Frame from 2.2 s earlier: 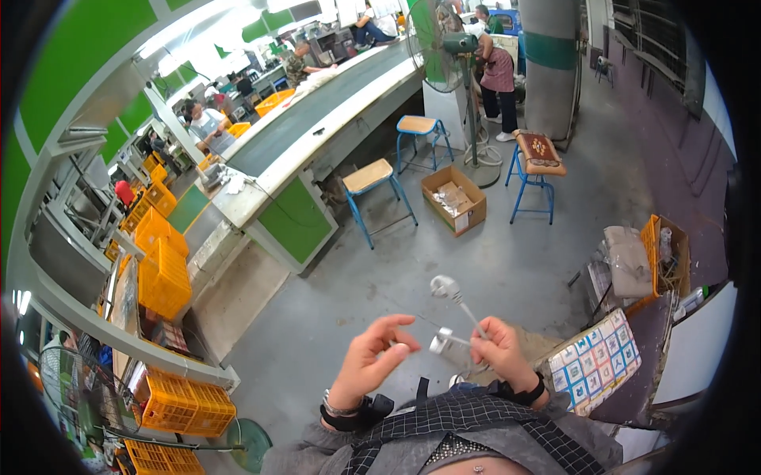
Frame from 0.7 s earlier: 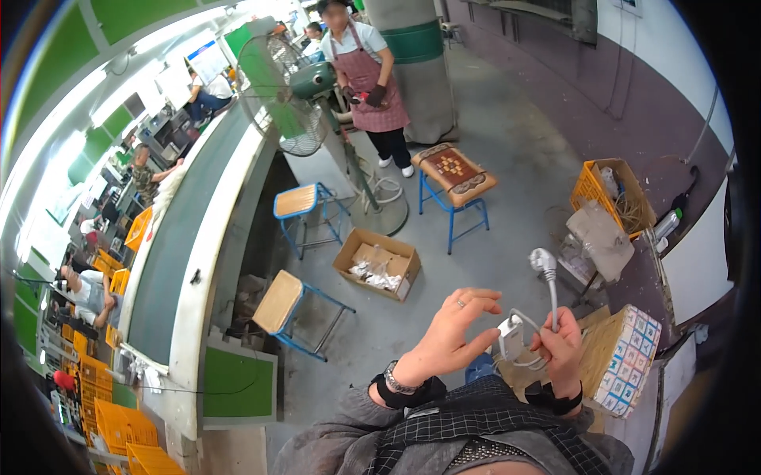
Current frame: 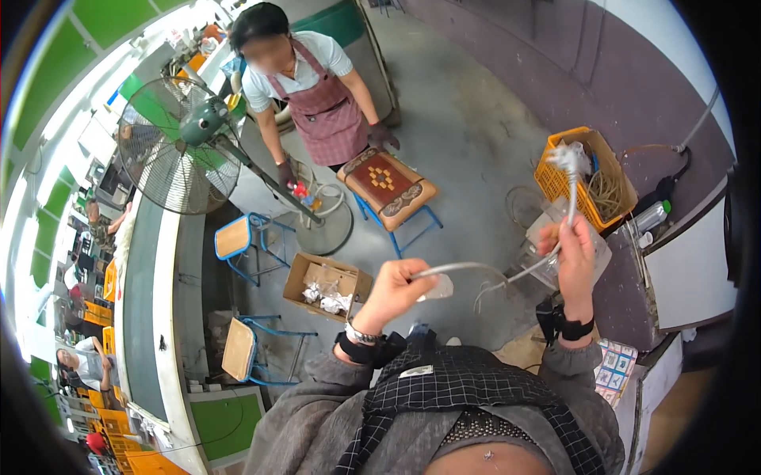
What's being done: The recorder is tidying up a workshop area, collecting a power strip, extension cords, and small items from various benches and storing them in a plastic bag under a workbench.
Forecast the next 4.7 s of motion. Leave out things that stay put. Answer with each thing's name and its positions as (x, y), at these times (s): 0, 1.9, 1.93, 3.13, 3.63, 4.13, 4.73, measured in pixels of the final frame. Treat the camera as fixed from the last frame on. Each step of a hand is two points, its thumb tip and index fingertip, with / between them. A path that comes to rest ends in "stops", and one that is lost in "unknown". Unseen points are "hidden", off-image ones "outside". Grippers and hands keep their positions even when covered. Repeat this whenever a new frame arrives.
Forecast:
white power strip with grey cord: (499, 275) (457, 53) (454, 51) (435, 12) (421, 3) outside outside
left hand: (435, 278)/(433, 282) (455, 50)/(454, 56) (447, 47)/(448, 53) (419, 7)/(423, 8) (417, 3)/(421, 6) outside outside
right hand: (568, 225)/(559, 226) (482, 60)/(481, 59) (480, 57)/(480, 57) (451, 3)/(450, 6) outside outside outside

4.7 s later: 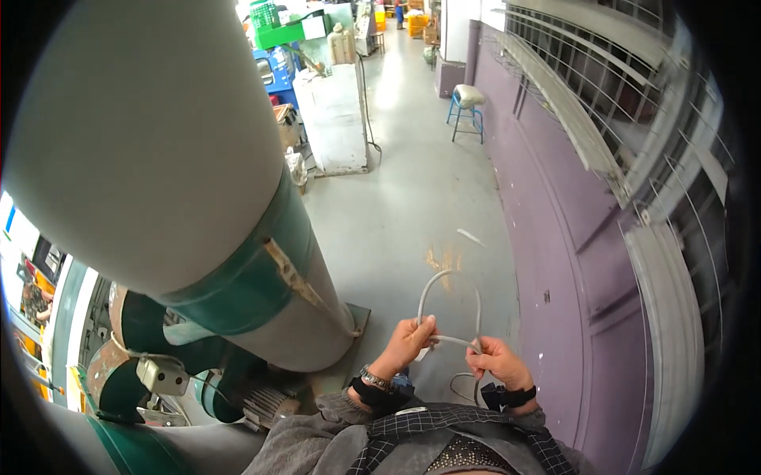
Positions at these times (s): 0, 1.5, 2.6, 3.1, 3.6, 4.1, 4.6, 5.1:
white power strip with grey cord: (449, 332) (317, 134) (240, 100) (225, 101) (210, 96) (220, 92) stops
left hand: (431, 318)/(437, 334) (290, 122)/(297, 126) (240, 99)/(238, 101) (218, 97)/(218, 99) (204, 94)/(206, 95) (215, 95)/(212, 96) (223, 87)/(221, 88) (209, 87)/(212, 87)
right hand: (469, 360)/(468, 362) (346, 124)/(348, 129) (245, 106)/(241, 93) (240, 99)/(241, 100) (208, 101)/(209, 100) (214, 97)/(214, 99) (221, 82)/(222, 82) (236, 89)/(236, 93)

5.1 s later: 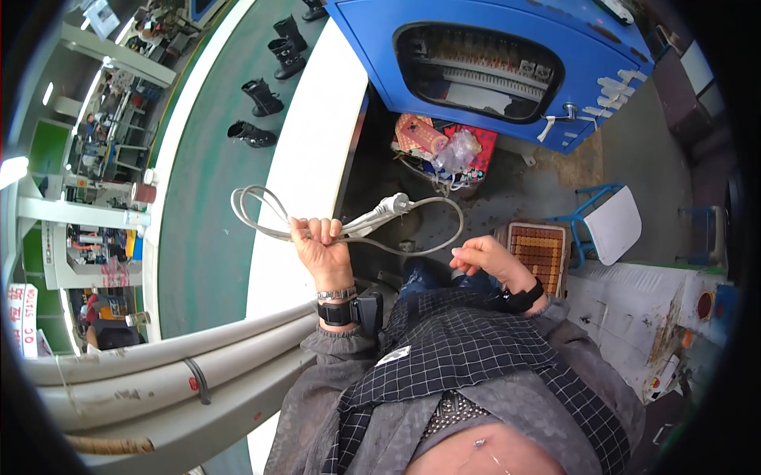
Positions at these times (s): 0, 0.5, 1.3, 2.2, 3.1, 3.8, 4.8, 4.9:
white power strip with grey cord: (357, 222) (397, 188) (447, 182) (394, 137) (387, 185) (395, 204) (405, 208) (412, 207)
left hand: (287, 218)/(305, 226) (314, 191)/(328, 197) (387, 188)/(404, 190) (400, 156)/(410, 161) (381, 199)/(405, 198) (393, 209)/(409, 215) (338, 193)/(331, 186) (345, 193)/(338, 187)
right hand: (455, 251)/(456, 263) (424, 226)/(411, 191) (454, 202)/(443, 178) (400, 154)/(398, 133) (401, 181)/(380, 189) (397, 202)/(395, 210) (411, 210)/(411, 208) (415, 210)/(415, 208)

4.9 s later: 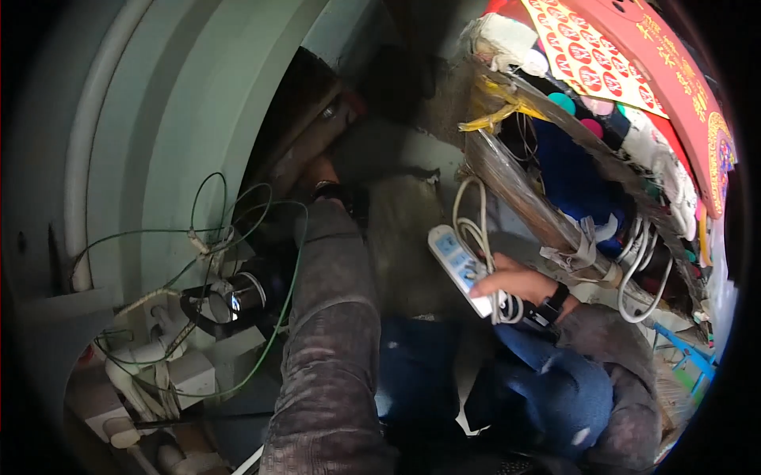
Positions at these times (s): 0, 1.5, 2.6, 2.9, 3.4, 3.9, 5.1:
white power strip with grey cord: (464, 268) (461, 268) (467, 254) (479, 255) (441, 245) (445, 235) (499, 265)
clear plastic bag: hidden (300, 171) (348, 186) (350, 201) (371, 184) (372, 218) (325, 301)
left hand: (323, 174)/(310, 160) (335, 170)/(331, 171) (367, 209)/(381, 231) (364, 207)/(370, 227) (415, 231)/(422, 219) (353, 204)/(339, 202) (264, 344)/(287, 341)
right hand: (472, 293)/(468, 265) (471, 291)/(463, 263) (466, 285)/(465, 238) (485, 295)/(484, 245) (462, 294)/(454, 217) (461, 292)/(458, 208) (510, 346)/(495, 246)

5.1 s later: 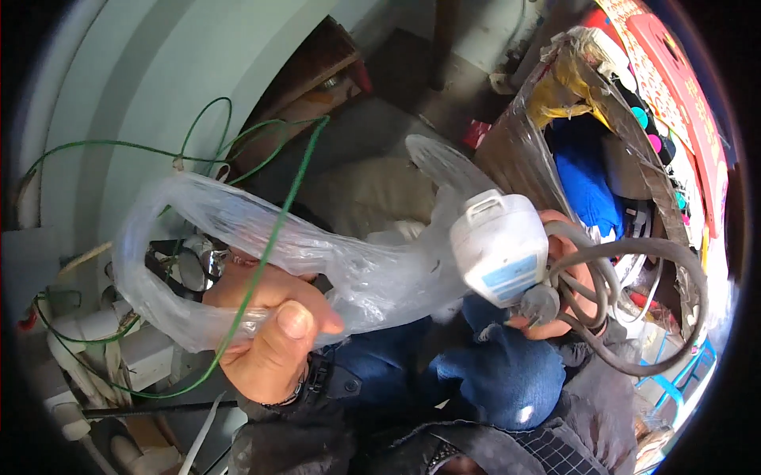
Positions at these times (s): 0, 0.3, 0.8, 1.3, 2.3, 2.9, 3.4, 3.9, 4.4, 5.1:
white power strip with grey cord: (505, 252) (402, 305) (435, 292) (392, 316) hidden (455, 274) (410, 227) (437, 234) (458, 251) hidden
clear plastic bag: (333, 267) (314, 275) (333, 301) (325, 308) hidden (419, 297) (441, 255) (434, 248) (465, 261) (423, 240)
left hand: (273, 315)/(289, 314) (165, 321)/(165, 214) (278, 392)/(117, 291) (218, 399)/(209, 307) (410, 409)/(451, 347) outside (482, 370)/(508, 339) (254, 241)/(289, 193) (382, 308)/(402, 260) (477, 253)/(462, 204)
right hand: (509, 334)/(503, 232) (455, 337)/(409, 269) (485, 337)/(435, 272) (429, 338)/(387, 302) (392, 355)/(378, 298) (468, 241)/(444, 256) (426, 237)/(426, 247) (525, 321)/(547, 321) (493, 326)/(542, 307) (403, 265)/(432, 226)

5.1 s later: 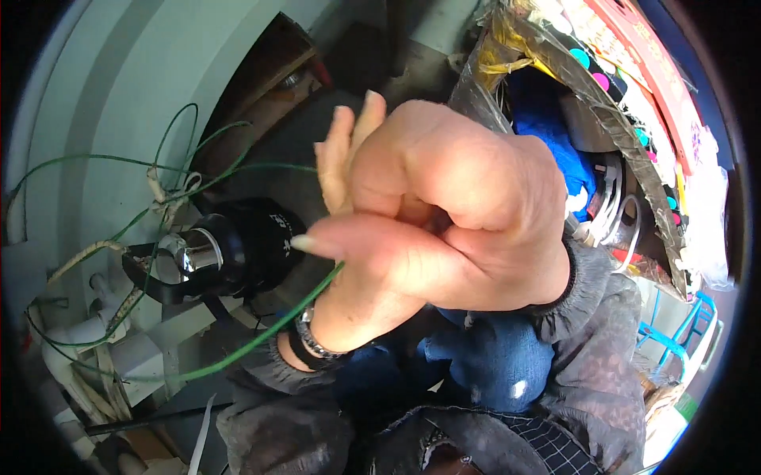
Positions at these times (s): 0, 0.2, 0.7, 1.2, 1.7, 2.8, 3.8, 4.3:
white power strip with grey cord: hidden hidden hidden (409, 196) hidden (371, 267) (363, 273) (363, 269)
clear plastic bag: (394, 198) (381, 193) (437, 202) (471, 184) (443, 152) (401, 167) (388, 258) (369, 258)
left hand: (454, 213)/(435, 166) (348, 205)/(323, 167) (458, 252)/(457, 241) (389, 332)/(366, 246) (417, 289)/(409, 185) (372, 201)/(374, 181) (367, 195)/(361, 204) (374, 198)/(371, 207)
right hand: (372, 217)/(393, 168) (448, 303)/(489, 121) (431, 215)/(432, 168) (450, 162)/(440, 181) (449, 101)/(413, 110) (407, 240)/(363, 234) (453, 278)/(431, 279) (386, 251)/(391, 228)

